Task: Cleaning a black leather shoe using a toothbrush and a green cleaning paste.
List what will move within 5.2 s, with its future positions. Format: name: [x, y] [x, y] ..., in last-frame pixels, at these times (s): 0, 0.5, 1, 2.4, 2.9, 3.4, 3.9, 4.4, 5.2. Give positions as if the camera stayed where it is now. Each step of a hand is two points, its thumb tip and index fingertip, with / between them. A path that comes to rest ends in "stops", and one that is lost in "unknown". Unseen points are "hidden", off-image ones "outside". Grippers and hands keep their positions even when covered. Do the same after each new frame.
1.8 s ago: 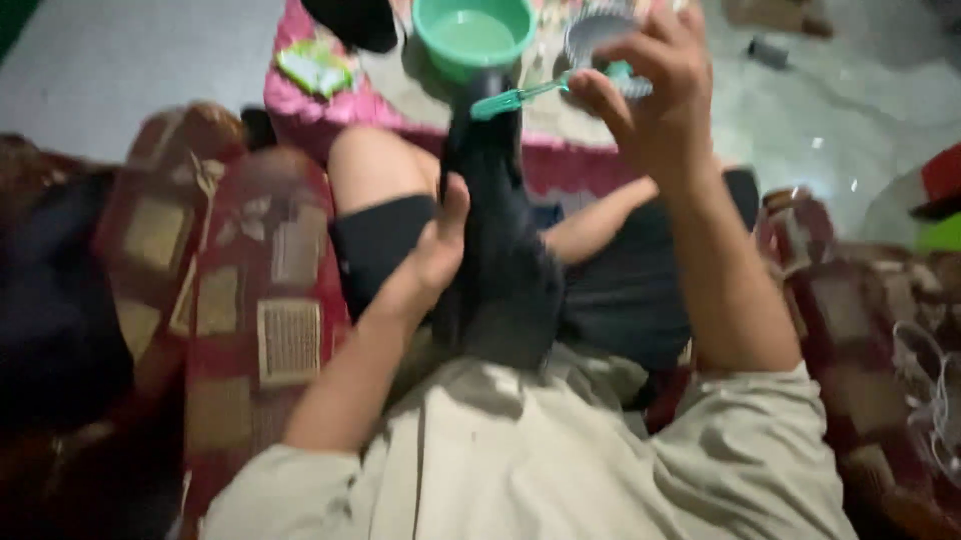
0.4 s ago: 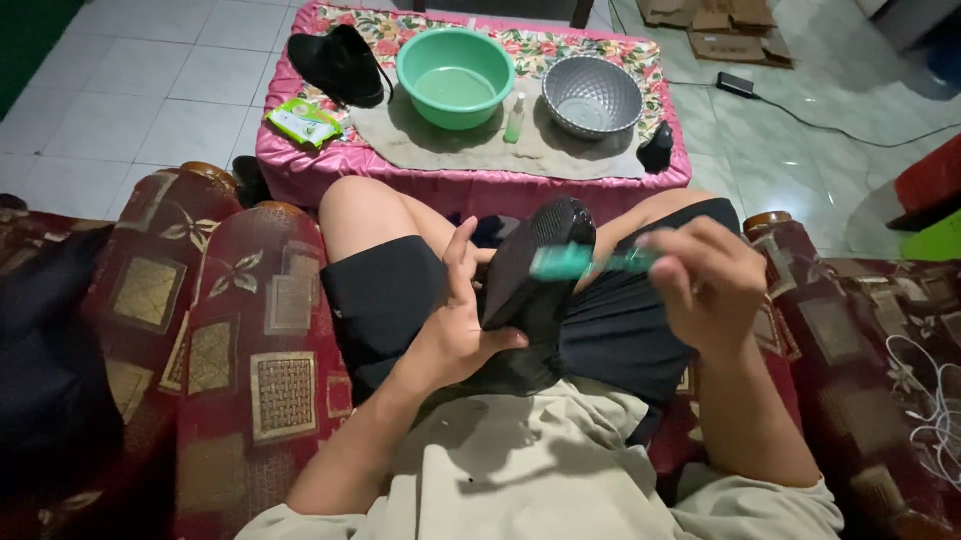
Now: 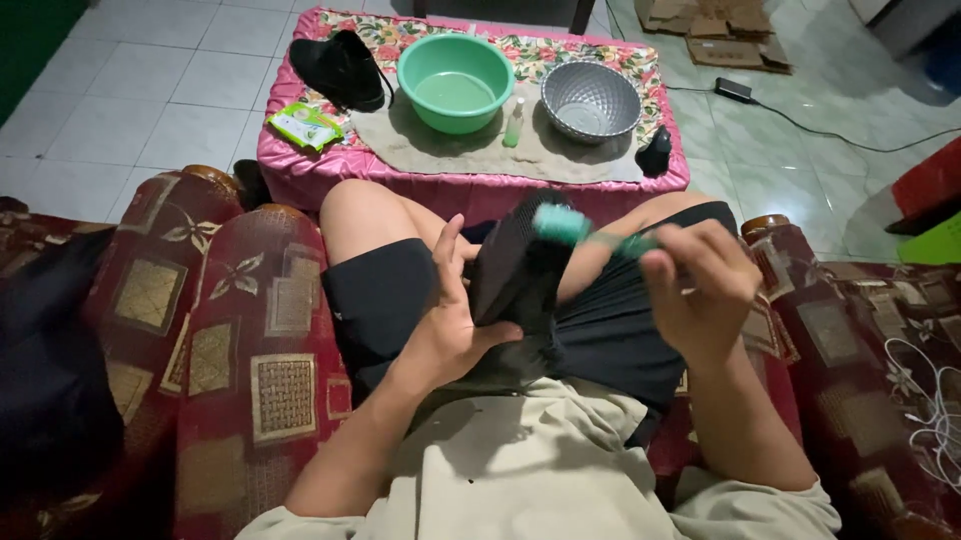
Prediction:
black leather shoe: [524, 276] [515, 267] [507, 262] [503, 263] [502, 259] [511, 265] [511, 274] stops
green toothbrush: [604, 239] [590, 255] [603, 231] [583, 256] [549, 290] [600, 233] [600, 259] [613, 222] [614, 246]
left hand: [531, 332]/[453, 219] [522, 325]/[433, 208] [517, 321]/[439, 215] [521, 319]/[420, 201] [515, 319]/[416, 198] [518, 331]/[429, 208] [521, 340]/[430, 207] [521, 346]/[429, 207] [517, 349]/[426, 210]
right hand: [642, 258]/[637, 241] [632, 263]/[627, 246] [644, 251]/[650, 241] [619, 263]/[625, 244] [585, 279]/[597, 265] [632, 245]/[629, 241] [632, 266]/[630, 261] [642, 239]/[639, 236] [645, 248]/[630, 256]

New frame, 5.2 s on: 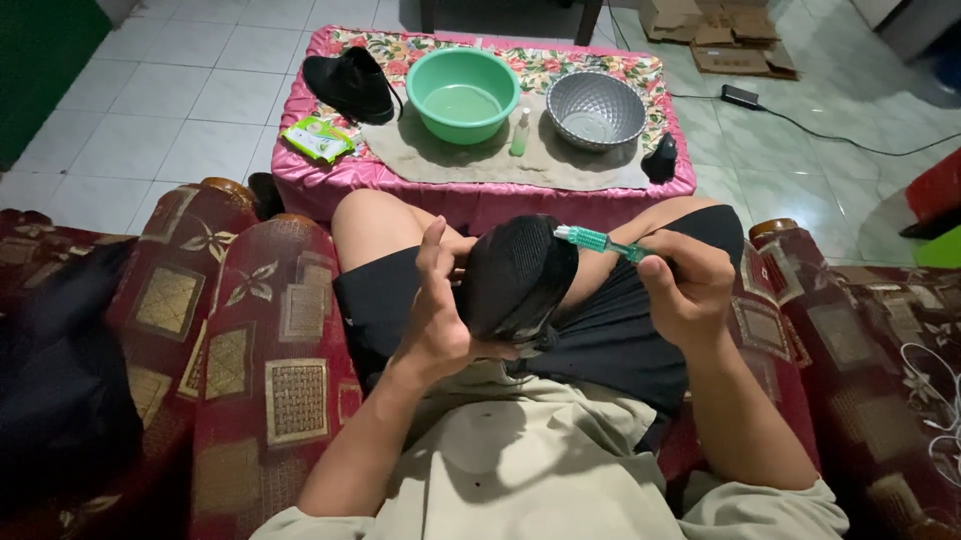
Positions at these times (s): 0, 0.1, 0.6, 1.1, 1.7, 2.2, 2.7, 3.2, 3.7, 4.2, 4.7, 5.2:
green toothbrush: [617, 249] [617, 249] [615, 252] [615, 253] [611, 253] [612, 252] [609, 253] [607, 257] stops
left hand: [523, 352]/[433, 216] [522, 350]/[432, 217] [523, 350]/[430, 215] [523, 349]/[426, 216] [522, 350]/[428, 216] [518, 348]/[425, 216] [523, 349]/[425, 215] [519, 350]/[422, 219] [514, 348]/[415, 222] stops
right hand: [648, 250]/[634, 258] [646, 252]/[634, 259] [642, 256]/[627, 260] [639, 256]/[626, 258] [638, 258]/[624, 257] [635, 257]/[623, 257] [633, 259]/[620, 257] [630, 260]/[615, 260] [630, 262]/[611, 262] [627, 263]/[608, 260] [624, 267]/[602, 263] [620, 266]/[599, 260]

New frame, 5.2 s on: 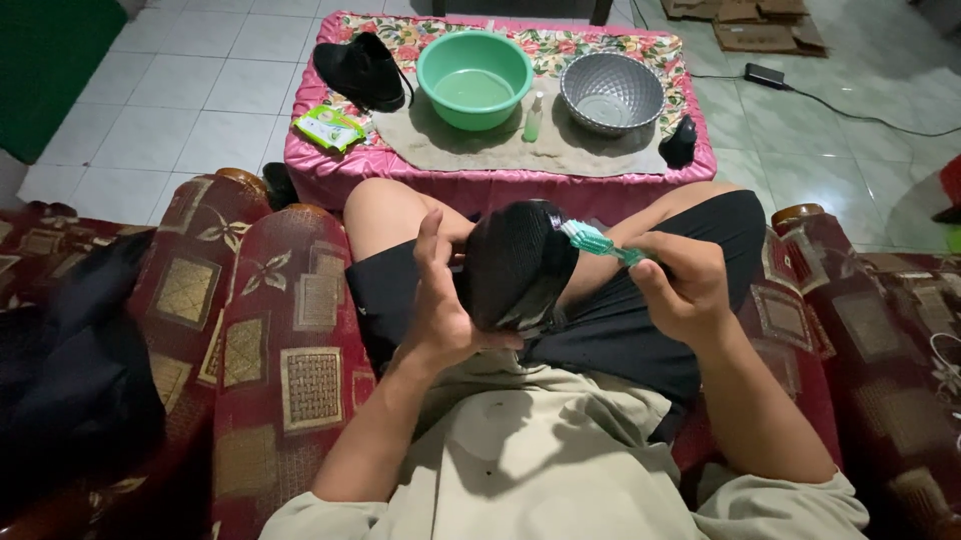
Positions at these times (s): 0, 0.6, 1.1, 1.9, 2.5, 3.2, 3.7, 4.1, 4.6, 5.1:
green toothbrush: [619, 251] [615, 251] [613, 256] [611, 265] stops
right hand: [636, 255]/[614, 249] [633, 255]/[612, 250] [637, 257]/[610, 269] [633, 263]/[620, 279] [629, 260]/[624, 284] [627, 261]/[619, 279] [627, 265]/[613, 275] [631, 265]/[613, 276] [628, 263]/[616, 279] [628, 269]/[602, 263]

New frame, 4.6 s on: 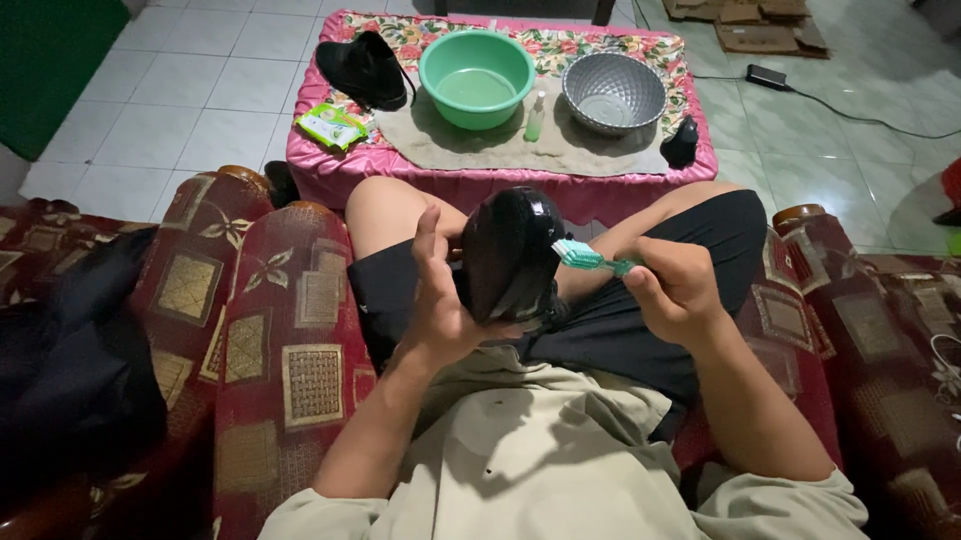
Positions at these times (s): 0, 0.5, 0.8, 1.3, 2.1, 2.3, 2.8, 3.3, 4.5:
black leather shoe: [510, 258] [507, 260] [484, 254] [415, 246] [458, 251] [473, 254] [455, 251] [456, 247] [464, 244]
green toothbrush: [611, 264] [607, 266] [578, 284] [523, 300] [510, 286] [511, 286] [505, 291] stops
left hand: [527, 327]/[421, 206] [526, 329]/[420, 207] [503, 333]/[392, 209] [419, 275]/[369, 223] [490, 294]/[408, 229] [500, 298]/[418, 233] [479, 287]/[395, 225] [504, 279]/[387, 224] [505, 316]/[406, 223]
right hand: [630, 262]/[618, 278] [630, 268]/[604, 262] [606, 276]/[606, 294] [563, 289]/[561, 288] [538, 299]/[544, 307] [539, 300]/[547, 314] [529, 300]/[550, 321] stops

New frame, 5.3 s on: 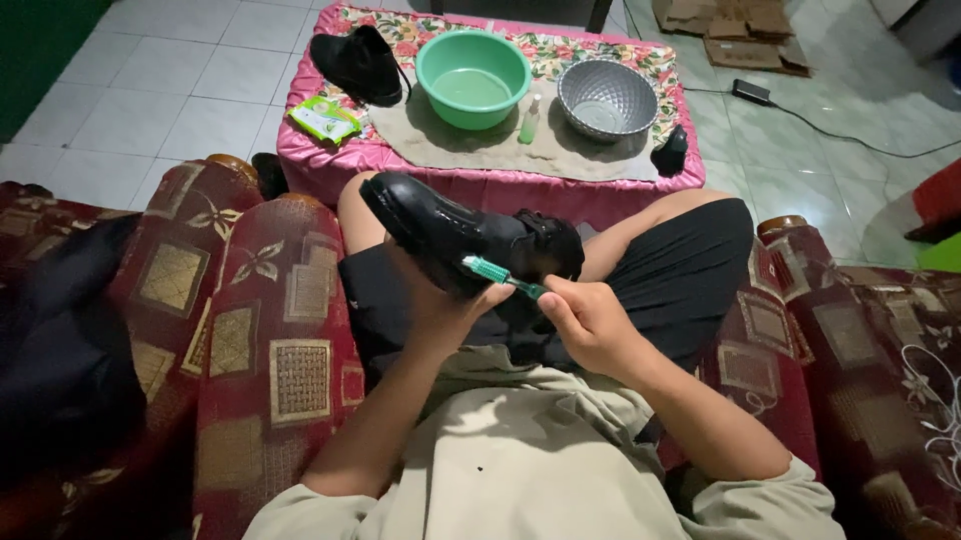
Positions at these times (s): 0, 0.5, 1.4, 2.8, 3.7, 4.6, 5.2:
black leather shoe: [466, 243] [421, 219] [407, 118] [431, 109] [468, 138] [466, 157] [465, 168]
green toothbrush: [520, 283] [510, 273] [526, 84] [492, 50] [470, 74] [617, 76] [608, 103]
left hand: [510, 296]/[422, 221] [433, 225]/[350, 209] [358, 45]/[396, 90] [417, 72]/[405, 105] [429, 94]/[420, 134] [439, 126]/[482, 150] [440, 137]/[471, 163]
right hand: [542, 292]/[567, 321] [541, 276]/[570, 309] [539, 106]/[542, 90] [518, 84]/[504, 72] [517, 118]/[493, 98] [631, 98]/[629, 87] [621, 128]/[619, 113]

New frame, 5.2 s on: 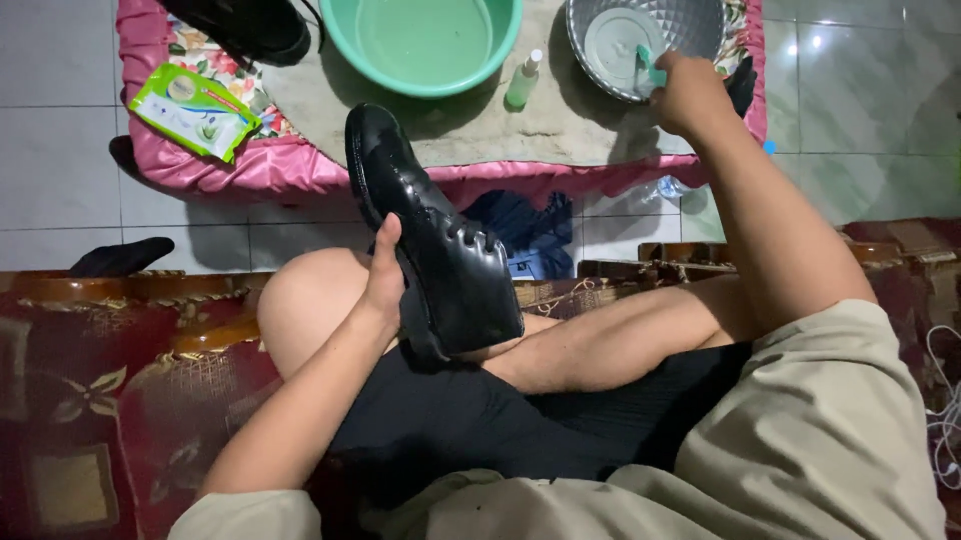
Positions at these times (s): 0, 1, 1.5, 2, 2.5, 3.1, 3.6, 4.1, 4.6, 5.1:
black leather shoe: [438, 245] [438, 238] [443, 249] [448, 209] [381, 174] [350, 171] [359, 182] [426, 208] [400, 207] [397, 209]
small spray bottle of green cleaner: [522, 81] [542, 76] [610, 79] [566, 193] [516, 204] [542, 215] [552, 224] [547, 279] [597, 148] hidden
left hand: [392, 215]/[444, 215] [386, 197]/[444, 201] [401, 197]/[459, 204] [383, 180]/[376, 184] [311, 151]/[326, 157] [267, 168]/[320, 141] [228, 161]/[324, 163] [364, 178]/[468, 170] [369, 170]/[469, 162] [345, 218]/[424, 211]
right hand: [663, 101]/[661, 63] [522, 81]/[546, 66] [623, 99]/[575, 67] [560, 218]/[556, 147] [509, 223]/[488, 179] [539, 231]/[518, 209] [545, 238]/[535, 218] [528, 297]/[504, 292] [583, 164]/[572, 106] [497, 286]/[460, 254]

